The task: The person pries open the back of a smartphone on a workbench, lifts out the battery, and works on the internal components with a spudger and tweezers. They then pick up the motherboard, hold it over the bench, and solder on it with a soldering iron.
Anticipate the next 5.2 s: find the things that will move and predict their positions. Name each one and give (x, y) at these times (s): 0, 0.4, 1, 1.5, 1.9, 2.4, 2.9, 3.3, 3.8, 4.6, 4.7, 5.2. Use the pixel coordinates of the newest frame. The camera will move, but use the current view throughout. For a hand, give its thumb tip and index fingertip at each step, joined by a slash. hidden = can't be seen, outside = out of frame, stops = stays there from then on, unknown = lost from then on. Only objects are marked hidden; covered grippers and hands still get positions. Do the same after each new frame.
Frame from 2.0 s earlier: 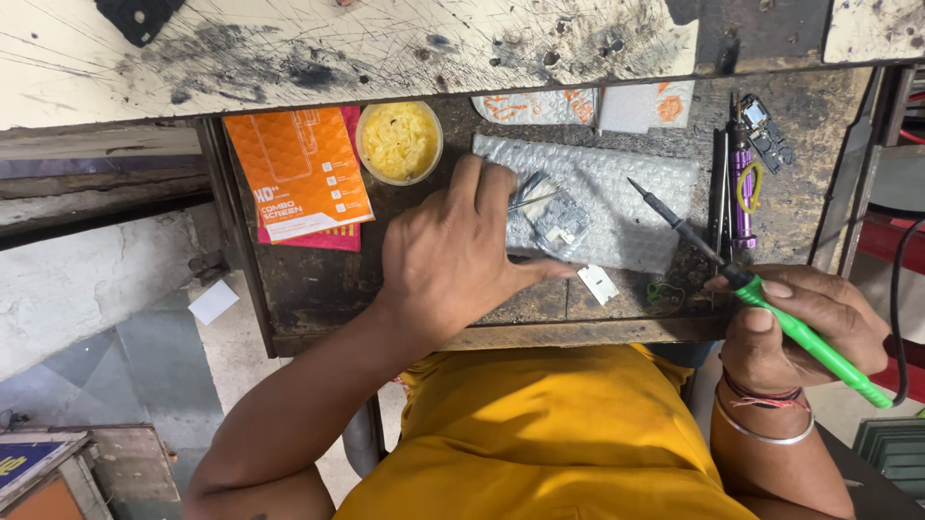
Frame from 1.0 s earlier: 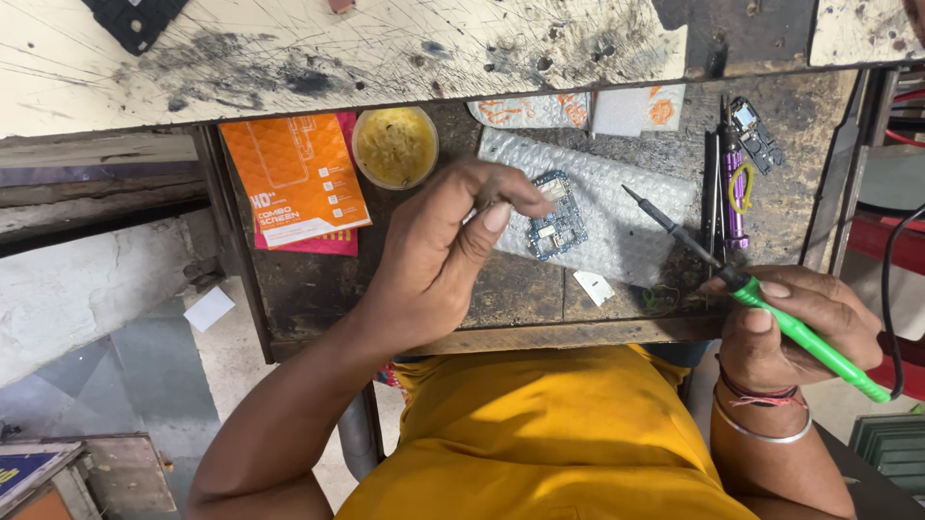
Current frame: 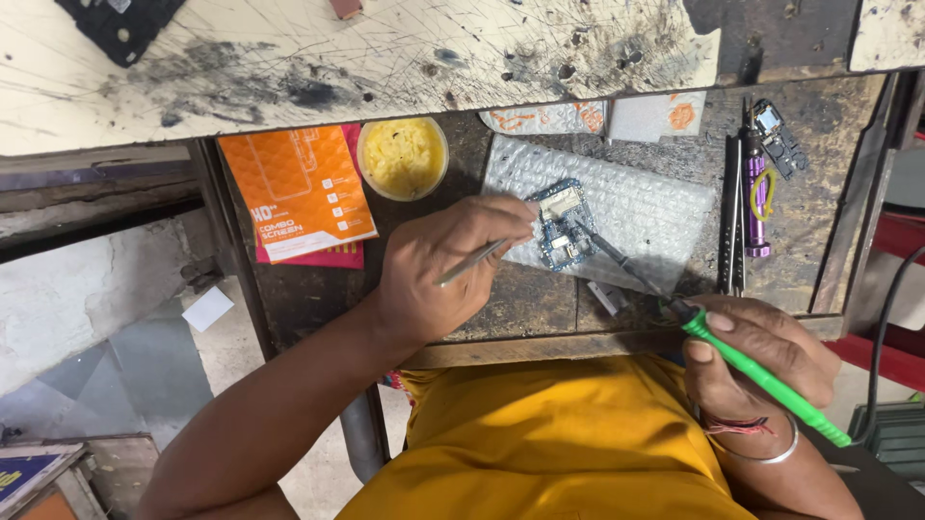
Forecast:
green-handled soldering iron: (698, 324) (673, 339) (661, 343) (655, 340) (715, 338) (699, 306) (693, 304) (693, 301) (689, 308) (657, 316) (654, 315) (650, 314)
silver metal tweezers: (486, 251) (496, 270) (500, 278) (503, 283) (469, 345) (366, 190) (376, 178) (356, 190) (450, 267) (490, 257) stops
left hand: (507, 232)/(517, 225) (498, 260)/(525, 243) (503, 257)/(526, 249) (498, 275)/(528, 253) (518, 288)/(519, 278) (407, 175)/(395, 163) (419, 163)/(403, 152) (408, 168)/(395, 164) (490, 246)/(494, 248) (509, 246)/(514, 241) (510, 249)/(516, 242) (513, 252)/(516, 243)
right hand: (699, 327)/(717, 311) (679, 345)/(690, 326) (662, 350)/(676, 335) (657, 345)/(668, 334) (725, 353)/(731, 324) (714, 321)/(719, 297) (705, 316)/(715, 295) (705, 314)/(714, 289) (703, 322)/(719, 293) (660, 322)/(672, 308) (659, 320)/(673, 311) (652, 319)/(669, 307)

